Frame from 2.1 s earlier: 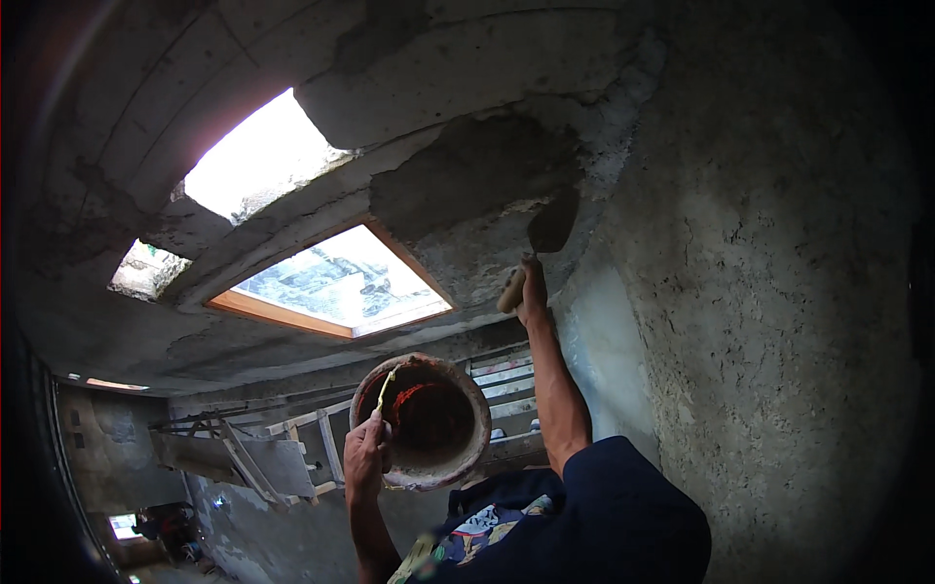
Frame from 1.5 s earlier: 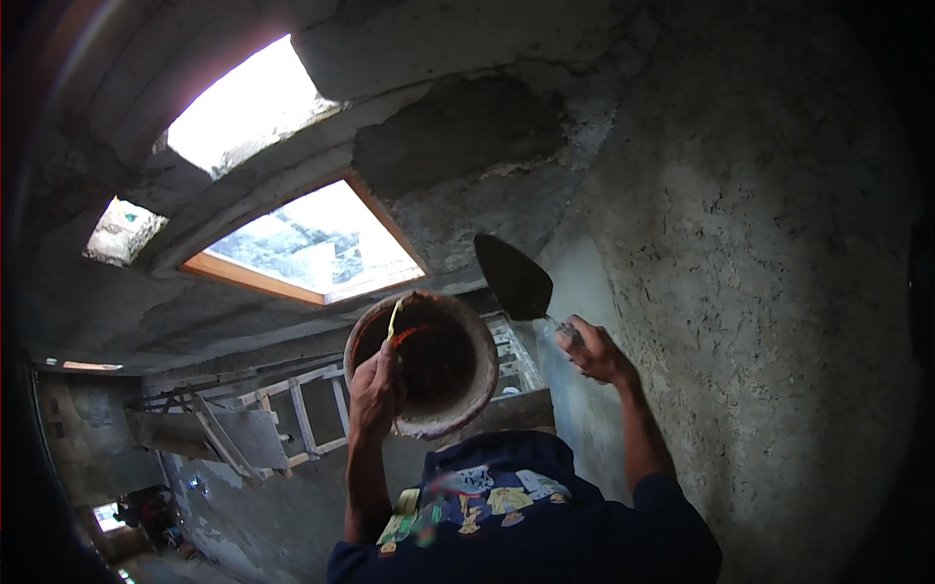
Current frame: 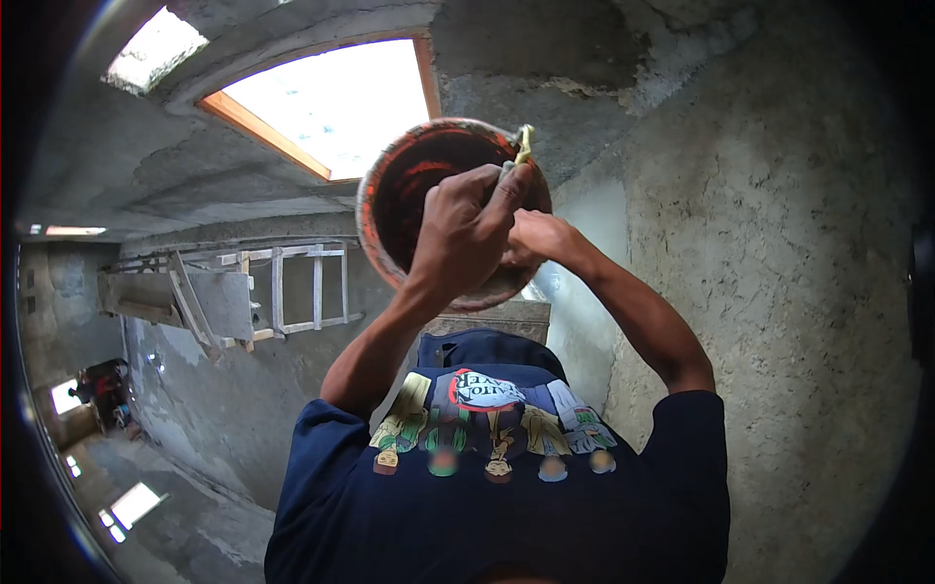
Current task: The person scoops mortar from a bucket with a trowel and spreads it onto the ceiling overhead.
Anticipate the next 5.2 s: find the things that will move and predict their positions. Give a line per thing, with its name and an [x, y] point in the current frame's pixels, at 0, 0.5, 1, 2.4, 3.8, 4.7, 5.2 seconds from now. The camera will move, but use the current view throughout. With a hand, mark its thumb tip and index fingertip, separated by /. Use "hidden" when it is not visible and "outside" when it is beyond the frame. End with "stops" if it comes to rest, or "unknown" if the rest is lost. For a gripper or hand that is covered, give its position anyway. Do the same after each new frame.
mortar-crusted orange bucket with yellow handle: [451, 213] [457, 216] [453, 213] [462, 227] [471, 227] [458, 246] [480, 276]
pointed masonry trowel: [500, 250] [440, 253] [455, 230] [695, 171] [614, 215] [511, 222] [503, 282]
left hand: [519, 173]/[502, 213] [488, 158]/[476, 211] [374, 127]/[386, 169] [466, 199]/[411, 227] [469, 212]/[440, 234] [504, 174]/[488, 186] [523, 188]/[497, 210]
right hand: [502, 259]/[507, 243] [454, 270]/[470, 260] [516, 274]/[513, 270] [661, 149]/[657, 154] [611, 276]/[618, 269] [472, 242]/[465, 229] [520, 282]/[519, 266]

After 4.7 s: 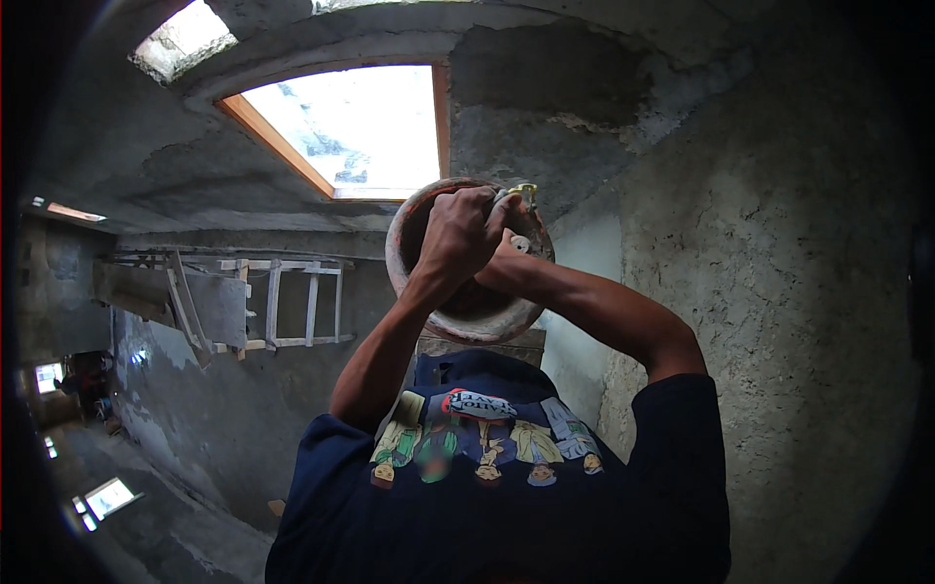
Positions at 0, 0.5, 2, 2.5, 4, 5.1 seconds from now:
mortar-crusted orange bucket with yellow handle: [469, 263] [489, 291] [483, 244] [466, 242] [444, 250] [481, 262]
pointed masonry trowel: [513, 248] [504, 304] [497, 268] [613, 200] [593, 195] [531, 253]
left hand: [516, 198]/[500, 209] [534, 211]/[507, 231] [465, 170]/[457, 204] [450, 181]/[438, 214] [432, 228]/[403, 262] [513, 207]/[499, 224]
right hand: [475, 265]/[468, 253] [521, 305]/[520, 289] [535, 322]/[522, 307] [597, 258]/[585, 247] [555, 219]/[565, 214] [512, 265]/[510, 257]

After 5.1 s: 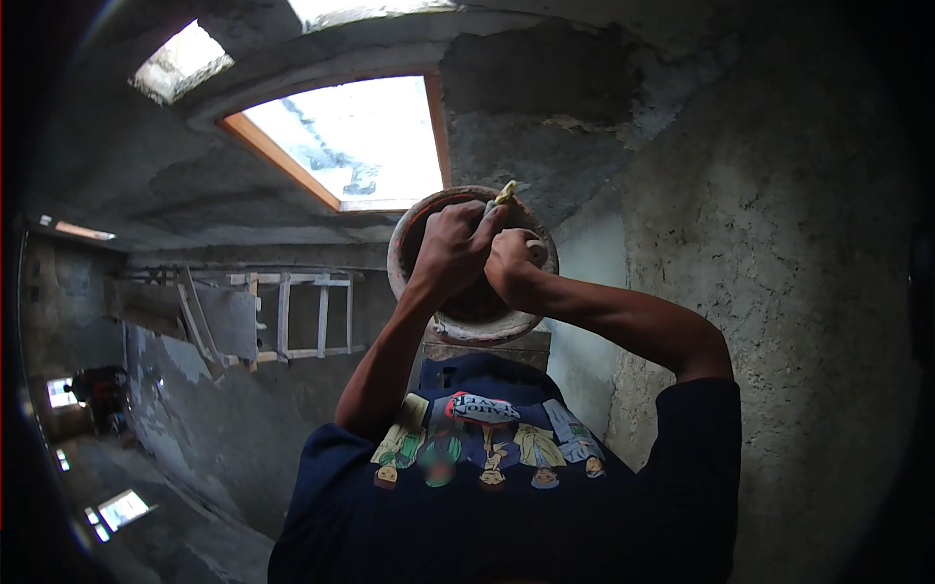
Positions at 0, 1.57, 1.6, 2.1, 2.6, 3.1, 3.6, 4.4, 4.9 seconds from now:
mortar-crusted orange bucket with yellow handle: [473, 266] [485, 246] [486, 244] [485, 220] [475, 219] [471, 236] [465, 241] [467, 246] [450, 250]
pointed masonry trowel: [529, 255] [481, 287] [479, 284] [451, 262] [437, 254] [488, 262] [488, 267] [631, 183] [696, 182]
left hand: [501, 210]/[491, 228] [518, 210]/[519, 227] [515, 206]/[518, 225] [488, 185]/[501, 207] [428, 148]/[447, 163] [421, 162]/[435, 176] [435, 175]/[449, 186] [448, 194]/[456, 206] [424, 215]/[434, 229]
right hand: [510, 268]/[508, 260] [490, 297]/[505, 300] [486, 294]/[500, 297] [455, 266]/[468, 284] [457, 273]/[461, 281] [542, 316]/[528, 304] [528, 322]/[521, 302] [612, 228]/[600, 218] [662, 137]/[689, 158]

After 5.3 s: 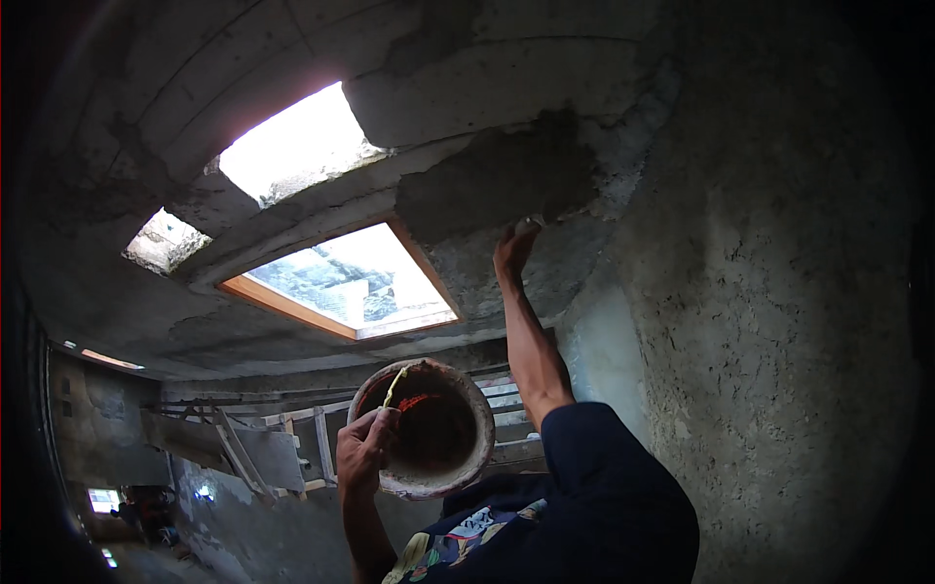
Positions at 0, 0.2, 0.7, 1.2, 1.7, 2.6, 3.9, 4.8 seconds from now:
mortar-crusted orange bucket with yellow handle: [422, 428] [422, 428] [439, 415] [437, 413] [429, 404] [441, 407] [440, 408] [439, 421]
pointed masonry trowel: [532, 222] [565, 252] [546, 246] [521, 202] [495, 158] [462, 158] [471, 172] [556, 348]
left hand: [385, 413]/[399, 418] [391, 410]/[404, 414] [405, 403]/[419, 407] [409, 402]/[420, 407] [399, 400]/[410, 403] [409, 400]/[420, 404] [414, 404]/[424, 408] [421, 401]/[430, 417]
right hand: [509, 223]/[533, 218] [527, 262]/[547, 254] [529, 252]/[525, 262] [521, 193]/[507, 207] [501, 147]/[485, 157] [452, 156]/[444, 173] [456, 169]/[446, 180] [585, 392]/[597, 374]

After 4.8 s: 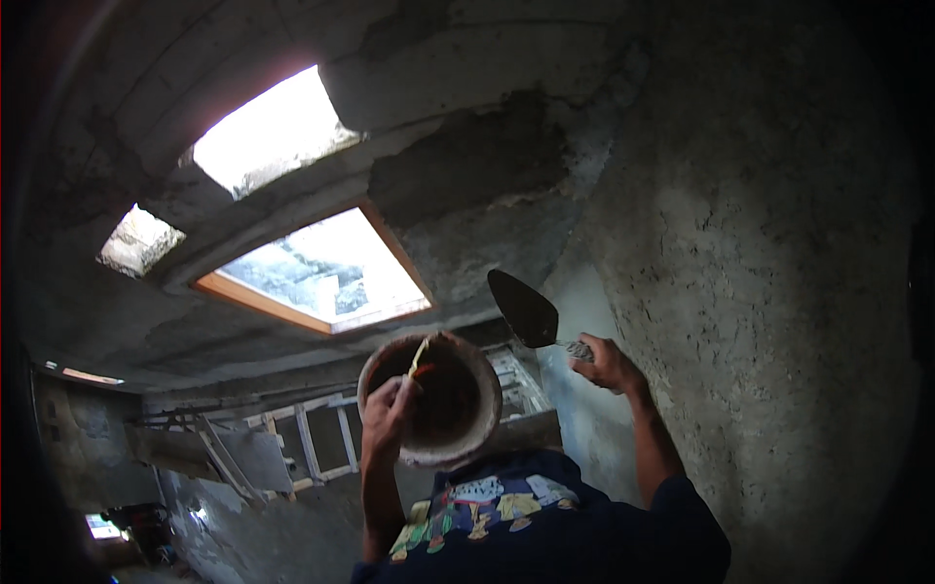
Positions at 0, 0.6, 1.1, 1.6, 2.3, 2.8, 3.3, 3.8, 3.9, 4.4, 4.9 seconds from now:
mortar-crusted orange bucket with yellow handle: [430, 400] [433, 420] [436, 415] [445, 410] [455, 420] [478, 433] [480, 448] [458, 447] [453, 438] [457, 390] [444, 378]
pointed masonry trowel: [538, 321] [493, 377] [487, 358] [494, 370] [506, 391] [514, 406] [516, 434] [506, 442] [499, 435] [471, 381] [451, 367]
left hand: [409, 380]/[419, 397] [413, 374]/[425, 395] [432, 350]/[424, 345] [479, 360]/[467, 352] [512, 399]/[512, 387] [513, 345]/[506, 334] [537, 383]/[541, 369] [521, 390]/[525, 380] [519, 392]/[517, 380] [479, 350]/[488, 346] [401, 320]/[416, 316]
right hand: [570, 363]/[579, 346] [478, 390]/[482, 378] [470, 379]/[474, 371] [449, 395]/[442, 382] [484, 423]/[462, 417] [493, 389]/[464, 377] [507, 426]/[488, 408] [520, 440]/[523, 423] [511, 432]/[520, 418] [480, 395]/[492, 382] [498, 388]/[500, 369]

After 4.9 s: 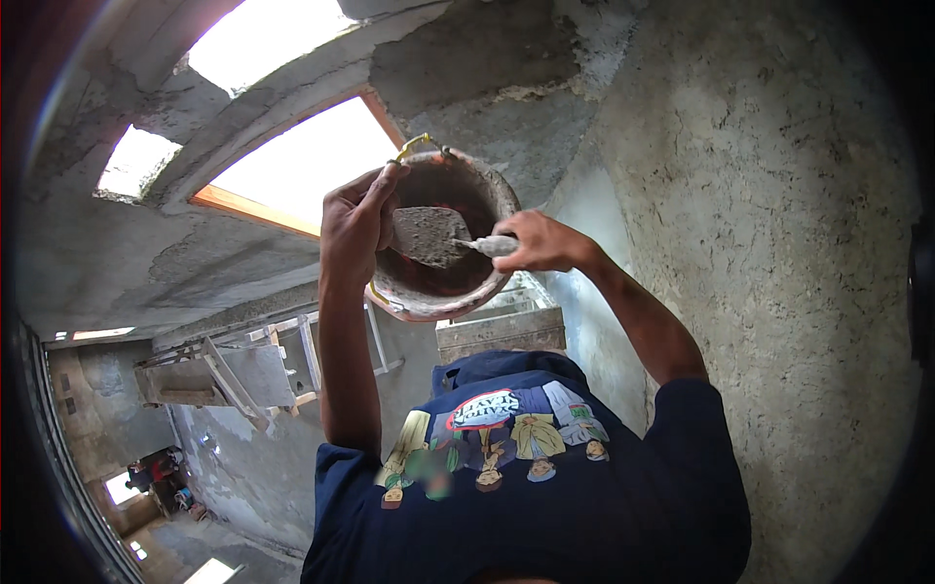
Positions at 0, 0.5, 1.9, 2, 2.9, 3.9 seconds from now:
mortar-crusted orange bucket with yellow handle: [435, 235] [439, 235] [416, 269] [412, 268] [435, 260] [426, 256]
pointed masonry trowel: [449, 239] [486, 245] [608, 152] [532, 112] [537, 104] [477, 87]
left hand: [390, 168]/[407, 169] [404, 176]/[416, 185] [377, 265]/[383, 277] [375, 266]/[379, 275] [397, 256]/[396, 270] [396, 254]/[395, 266]
right hand: [498, 262]/[502, 245] [539, 283]/[540, 264] [562, 109]/[589, 127] [514, 101]/[541, 107] [526, 115]/[523, 119] [461, 93]/[466, 98]

